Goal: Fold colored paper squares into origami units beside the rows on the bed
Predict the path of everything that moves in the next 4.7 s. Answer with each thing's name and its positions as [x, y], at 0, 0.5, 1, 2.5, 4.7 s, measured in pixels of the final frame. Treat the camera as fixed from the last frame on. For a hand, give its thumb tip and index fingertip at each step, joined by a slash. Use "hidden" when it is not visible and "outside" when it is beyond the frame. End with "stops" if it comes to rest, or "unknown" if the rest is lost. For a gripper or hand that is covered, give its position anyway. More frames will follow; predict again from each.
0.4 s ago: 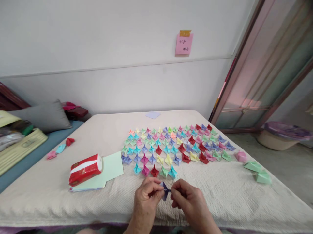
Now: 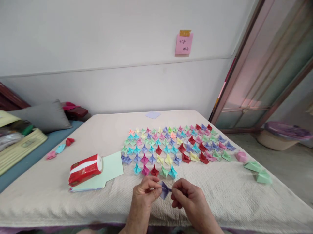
purple origami unit: [165, 190] [166, 189] [166, 191] [167, 186] [181, 174]
left hand: [162, 188]/[161, 190] [163, 192]/[166, 190] [161, 189]/[163, 193] [159, 181]/[155, 173] [159, 198]/[166, 193]
right hand: [173, 189]/[174, 195] [173, 192]/[174, 199] [173, 192]/[174, 200] [175, 188]/[176, 195] [192, 171]/[190, 172]

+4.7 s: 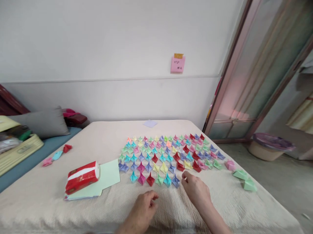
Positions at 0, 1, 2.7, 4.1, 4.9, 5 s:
light green paper square: [109, 174] [109, 174] [147, 185] [163, 178] [161, 188] [161, 189]
right hand: [186, 178]/[184, 179] [178, 182]/[176, 184] [173, 173]/[167, 173] [174, 182]/[171, 176] [175, 183]/[178, 192] [174, 183]/[179, 192]

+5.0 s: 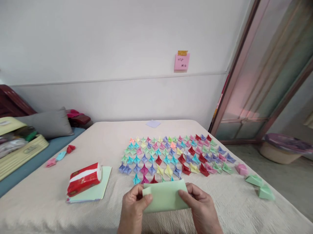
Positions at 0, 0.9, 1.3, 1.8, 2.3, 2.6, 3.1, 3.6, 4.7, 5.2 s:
light green paper square: [165, 196] [164, 197] [164, 197] [164, 197] [169, 204] [176, 215] [163, 200] [164, 200] [166, 191] [162, 187]
left hand: [152, 193]/[148, 198] [151, 189]/[141, 180] [151, 190]/[141, 180] [151, 189]/[142, 181] [156, 202]/[151, 181] outside/[179, 211] [157, 218]/[163, 184] [159, 215]/[162, 183] [167, 205]/[166, 198] [152, 189]/[154, 181]
right hand: [180, 189]/[185, 200] [179, 187]/[184, 182] [179, 188]/[183, 182] [179, 187]/[182, 182] [182, 187]/[181, 176] [180, 193]/[177, 179] [176, 193]/[172, 177] [172, 207]/[169, 182] [174, 191]/[190, 169] [176, 198]/[183, 168]

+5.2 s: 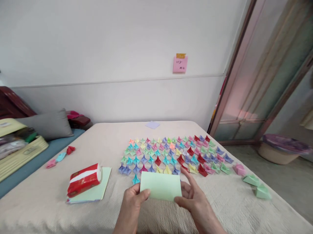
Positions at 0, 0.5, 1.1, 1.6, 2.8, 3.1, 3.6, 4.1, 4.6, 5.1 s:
light green paper square: [161, 187] [155, 187] [157, 185] [156, 187] [168, 191] [165, 196] [162, 201] [162, 202] [162, 205] [168, 194]
left hand: [151, 188]/[154, 181] [143, 181]/[145, 179] [144, 182]/[141, 194] [137, 178]/[140, 182] [163, 201]/[164, 212] [159, 197]/[160, 199] [153, 193]/[149, 205] [154, 193]/[148, 198] [156, 193]/[149, 190] [163, 198]/[161, 204]
right hand: [175, 197]/[181, 168] [164, 203]/[172, 176] [164, 201]/[171, 179] [163, 202]/[168, 181] [172, 200]/[171, 207] [169, 203]/[174, 214] [167, 205]/[177, 216] [166, 204]/[175, 210] [166, 215]/[161, 198] [170, 201]/[168, 186]

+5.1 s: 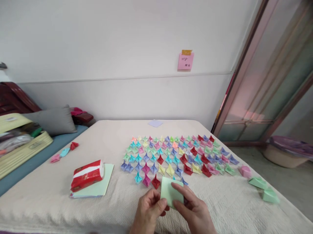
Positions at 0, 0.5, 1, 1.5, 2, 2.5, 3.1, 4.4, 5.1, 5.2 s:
light green paper square: [172, 193] [171, 194] [167, 196] [169, 193] [169, 190] [166, 185] [166, 190] [161, 203] [163, 209] [163, 209]
left hand: [166, 197]/[164, 203] [165, 199]/[158, 192] [171, 210]/[168, 191] [165, 202]/[163, 189] [165, 198]/[159, 191] [158, 197]/[162, 200] [154, 208]/[165, 192] [155, 213]/[164, 214] [154, 212]/[160, 213] [154, 211]/[160, 213]
right hand: [173, 201]/[171, 185] [173, 202]/[169, 186] [170, 207]/[164, 188] [178, 204]/[169, 184] [179, 201]/[172, 178] [181, 201]/[173, 188] [180, 198]/[174, 203] [172, 217]/[169, 222] [178, 206]/[176, 215] [184, 216]/[176, 215]

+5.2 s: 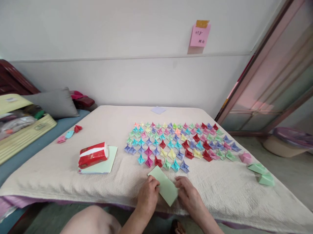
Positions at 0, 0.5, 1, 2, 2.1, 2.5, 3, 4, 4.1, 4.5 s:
light green paper square: [164, 185] [162, 181] stops
left hand: [156, 187]/[161, 189] [156, 189]/[161, 189] [156, 190]/[162, 191] [156, 185]/[160, 187] [155, 186]/[160, 185] [164, 203]/[165, 191] [168, 204]/[167, 193] [168, 201]/[170, 189] [166, 200]/[170, 190] [165, 200]/[169, 189]
right hand: [183, 192]/[176, 191] [174, 185]/[174, 194] [174, 181]/[173, 188] [175, 182]/[173, 187] [176, 183]/[173, 188] [175, 181]/[174, 186] [175, 181]/[174, 186] [177, 205]/[166, 192] [177, 207]/[166, 192] [180, 204]/[169, 189]

